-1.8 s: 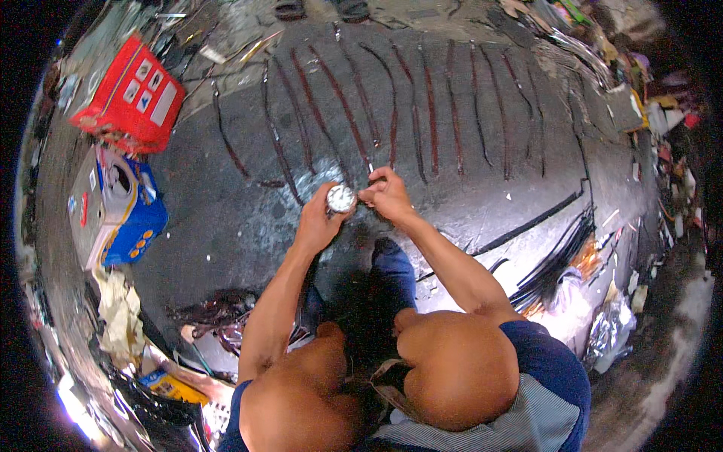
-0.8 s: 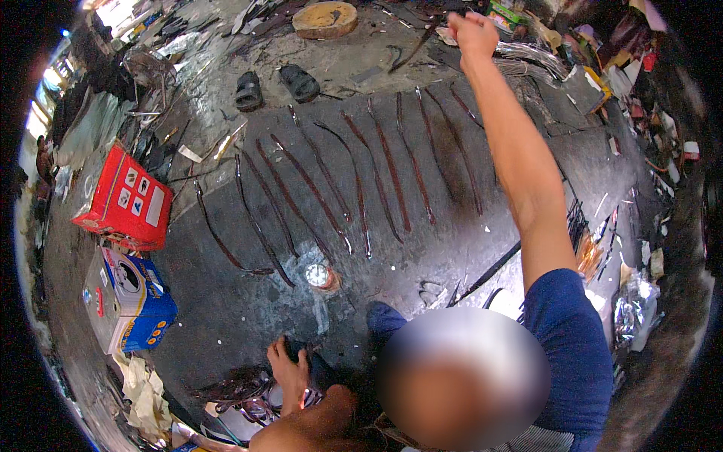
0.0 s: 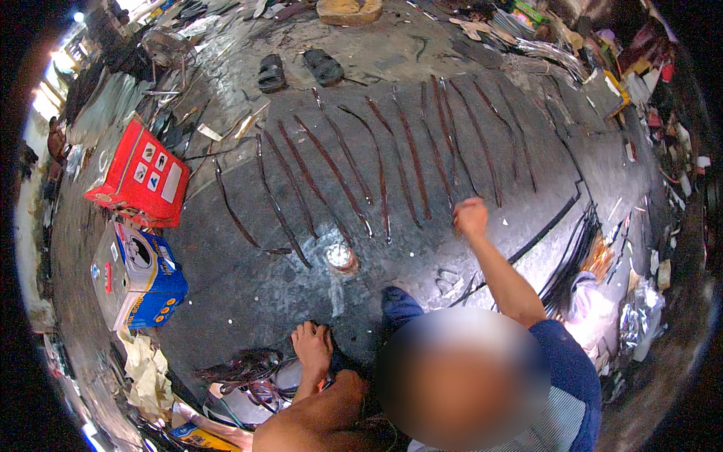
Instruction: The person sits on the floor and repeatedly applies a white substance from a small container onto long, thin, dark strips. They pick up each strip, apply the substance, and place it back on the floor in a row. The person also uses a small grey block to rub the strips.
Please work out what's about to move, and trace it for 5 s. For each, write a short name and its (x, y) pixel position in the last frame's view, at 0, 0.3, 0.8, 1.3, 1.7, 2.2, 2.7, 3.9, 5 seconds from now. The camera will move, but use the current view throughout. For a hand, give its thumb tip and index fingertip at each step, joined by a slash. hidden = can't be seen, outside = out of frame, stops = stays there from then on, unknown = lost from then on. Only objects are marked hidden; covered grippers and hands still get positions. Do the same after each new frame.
small glue bottle with white end: (341, 259) (341, 259) (341, 259) (341, 259) (341, 259) (343, 257) (341, 241) (347, 258) (352, 257)
thin dark brown strip: hidden hidden (330, 327) (329, 335) (315, 310) (301, 281) (321, 305) hidden hidden
left hand: (330, 333)/(322, 331) (342, 333)/(337, 332) (342, 327)/(329, 315) (361, 346)/(325, 301) (342, 323)/(331, 303) (305, 288)/(307, 284) (327, 281)/(326, 263) (356, 269)/(340, 246) (364, 264)/(351, 239)
right hand: (459, 209)/(464, 205) (352, 315)/(346, 309) (342, 331)/(346, 327) (344, 346)/(339, 339) (334, 327)/(336, 321) (347, 273)/(355, 238) (339, 253)/(351, 224) (361, 265)/(356, 245) unknown

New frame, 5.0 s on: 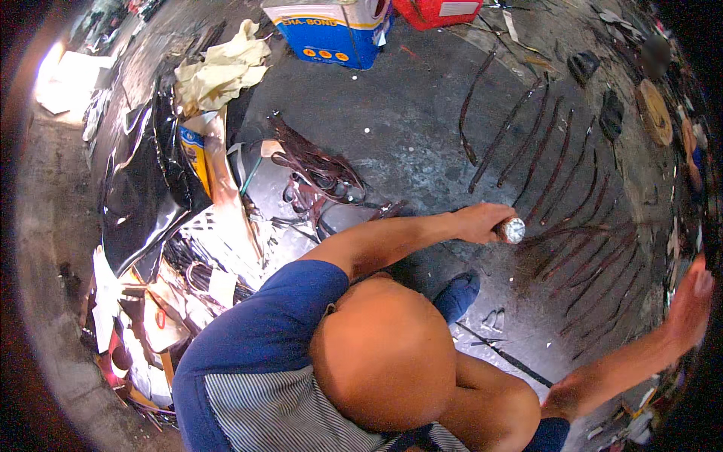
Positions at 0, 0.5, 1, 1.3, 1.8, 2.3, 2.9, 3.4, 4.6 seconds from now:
small glue bottle with white end: (511, 231) (509, 227) (509, 227) (509, 227) (509, 227) (509, 227) (513, 228) (537, 221) (514, 226)
thin dark brown strip: hidden (624, 37) (507, 88) stops
thin dark brown strip: hidden hidden hidden hidden (407, 221) (420, 261) (423, 199) (437, 222) hidden
left hand: (502, 242)/(518, 219) (382, 176)/(360, 179) (396, 217)/(379, 206) (396, 231)/(392, 228) (416, 242)/(423, 206) (427, 267)/(425, 266) (450, 187)/(456, 186) (475, 213)/(488, 201) (492, 232)/(510, 211)

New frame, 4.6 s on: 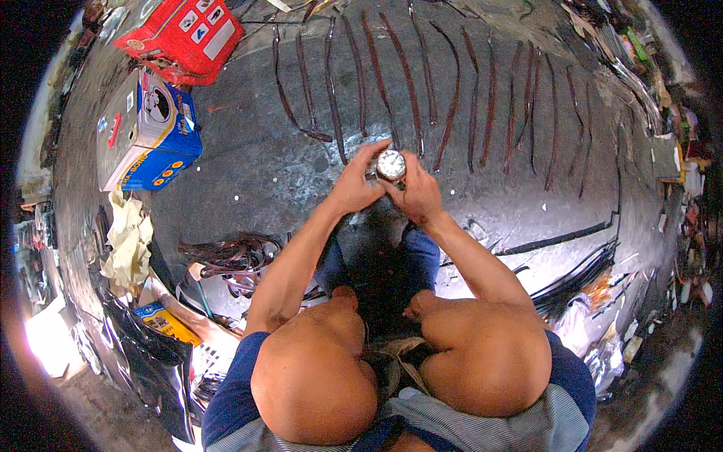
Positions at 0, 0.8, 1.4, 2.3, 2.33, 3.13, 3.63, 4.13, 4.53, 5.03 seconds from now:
small glue bottle with white end: (391, 165) (389, 166) (385, 165) (385, 169) (385, 169) (385, 169) (385, 169) (385, 169) (385, 165) (409, 151)
thin dark brown strip: hidden (409, 169) (610, 115) (591, 156) stops
thin dark brown strip: hidden hidden hidden hidden hidden (315, 253) (307, 251) (373, 238) (321, 183) (356, 194)
left hand: (387, 183)/(386, 152) (394, 177)/(389, 155) (387, 178)/(384, 151) (261, 265)/(251, 257) (268, 262)/(259, 256) (301, 271)/(297, 271) (268, 269)/(258, 248) (366, 241)/(366, 235) (323, 182)/(329, 179) (362, 185)/(368, 171)
right hand: (388, 181)/(400, 155) (423, 165)/(432, 154) (659, 96)/(659, 97) (452, 212)/(449, 206) (431, 223)/(428, 215) (344, 251)/(342, 247) (362, 250)/(364, 247) (384, 233)/(384, 234) (380, 182)/(397, 151) (395, 162)/(419, 140)

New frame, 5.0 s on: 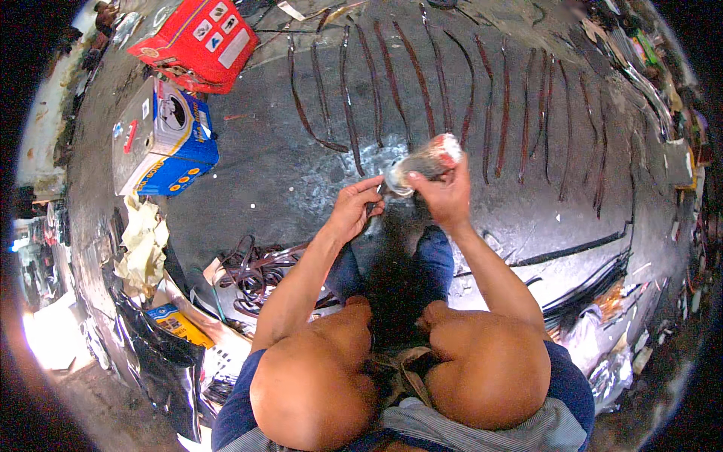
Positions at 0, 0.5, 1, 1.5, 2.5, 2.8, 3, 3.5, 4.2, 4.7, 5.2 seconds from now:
small glue bottle with white end: (425, 163) (461, 165) (406, 177) (408, 177) (421, 171) (409, 178) (409, 178) (409, 178) (409, 178) (409, 178) (433, 160)
thin dark brown strip: (372, 203) (385, 195) (383, 187) (422, 186) (344, 25) (270, 91) (244, 121) stops
thin dark brown strip: hidden hidden hidden hidden hidden hidden hidden (311, 242) (360, 260) (398, 221) (369, 189)
left hand: (378, 195)/(384, 181) (388, 193)/(385, 195) (392, 193)/(393, 165) (413, 190)/(407, 165) (418, 190)/(413, 154) (287, 227)/(281, 214) (240, 238)/(232, 246) (303, 253)/(304, 249) (339, 271)/(331, 259) (369, 231)/(372, 233) (367, 197)/(369, 179)
right hand: (411, 174)/(435, 151) (448, 173)/(472, 161) (397, 195)/(416, 165) (420, 181)/(424, 172) unknown

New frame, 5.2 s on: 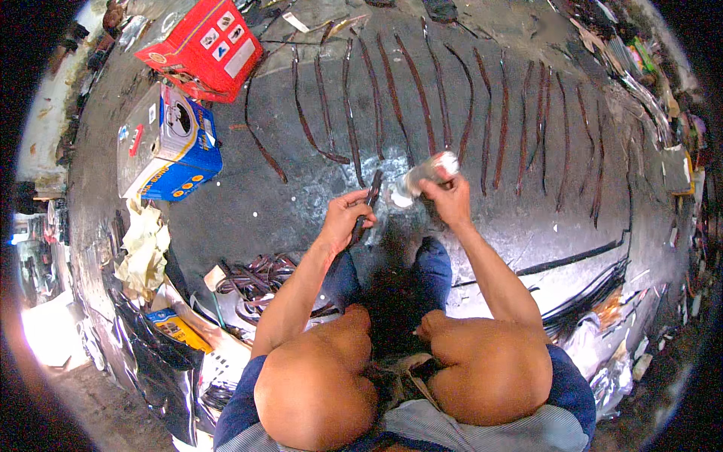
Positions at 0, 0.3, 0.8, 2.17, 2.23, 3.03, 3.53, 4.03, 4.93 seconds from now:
small glue bottle with white end: (432, 173) (406, 188) (441, 180) (401, 194) (396, 194) (403, 191) stops
thin dark brown strip: (369, 201) (366, 232) (394, 202) (525, 179) (527, 173) (530, 102) (507, 111) stops
left hand: (368, 209)/(370, 192) (378, 217)/(386, 196) (384, 200)/(384, 202) (404, 205)/(399, 186) (399, 206)/(393, 186) (305, 252)/(286, 233) (300, 279)/(289, 269) (361, 262)/(356, 250) (294, 290)/(291, 293)
right hand: (419, 186)/(429, 173) (400, 199)/(420, 172) (433, 190)/(450, 174) (606, 174)/(613, 139) (617, 154)/(621, 120) (548, 104)/(549, 103) (504, 186)/(506, 191) (367, 255)/(362, 248) (416, 223)/(414, 226)

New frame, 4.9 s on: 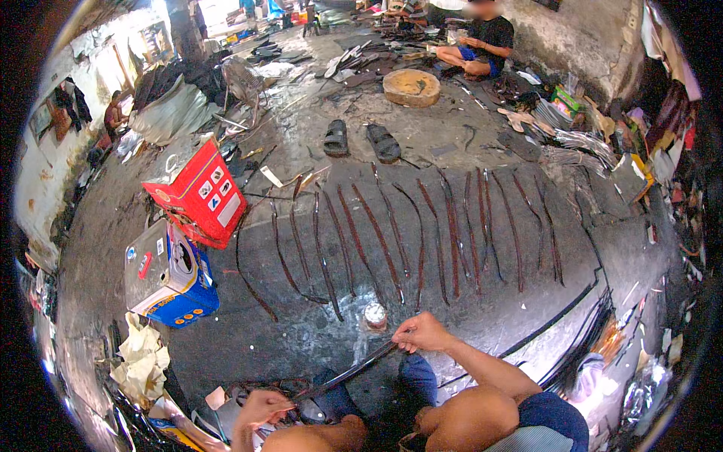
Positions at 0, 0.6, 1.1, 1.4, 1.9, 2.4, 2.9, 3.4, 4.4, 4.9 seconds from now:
small glue bottle with white end: (375, 316) (375, 316) (376, 310) (403, 290) (424, 295) (376, 313) stops
thin dark brown strip: (345, 375) (373, 363) (343, 325) (349, 329) (367, 333) (337, 365) hidden hidden (423, 158) (409, 221)
left hand: (293, 406)/(290, 409) (368, 370)/(367, 365) (338, 329)/(341, 328) (348, 328)/(353, 317) (360, 335)/(365, 332) (363, 323)/(361, 328) (381, 330)/(369, 307) (384, 325)/(373, 309) (366, 342)/(352, 317) (318, 397)/(308, 385)
right hand: (392, 340)/(391, 343) (377, 357)/(380, 361) (376, 329)/(385, 309) (391, 302)/(403, 284) (411, 308)/(426, 290) (376, 327)/(386, 304) (382, 329)/(383, 310) (389, 316)/(391, 308) (446, 97)/(458, 91) (427, 269)/(435, 263)

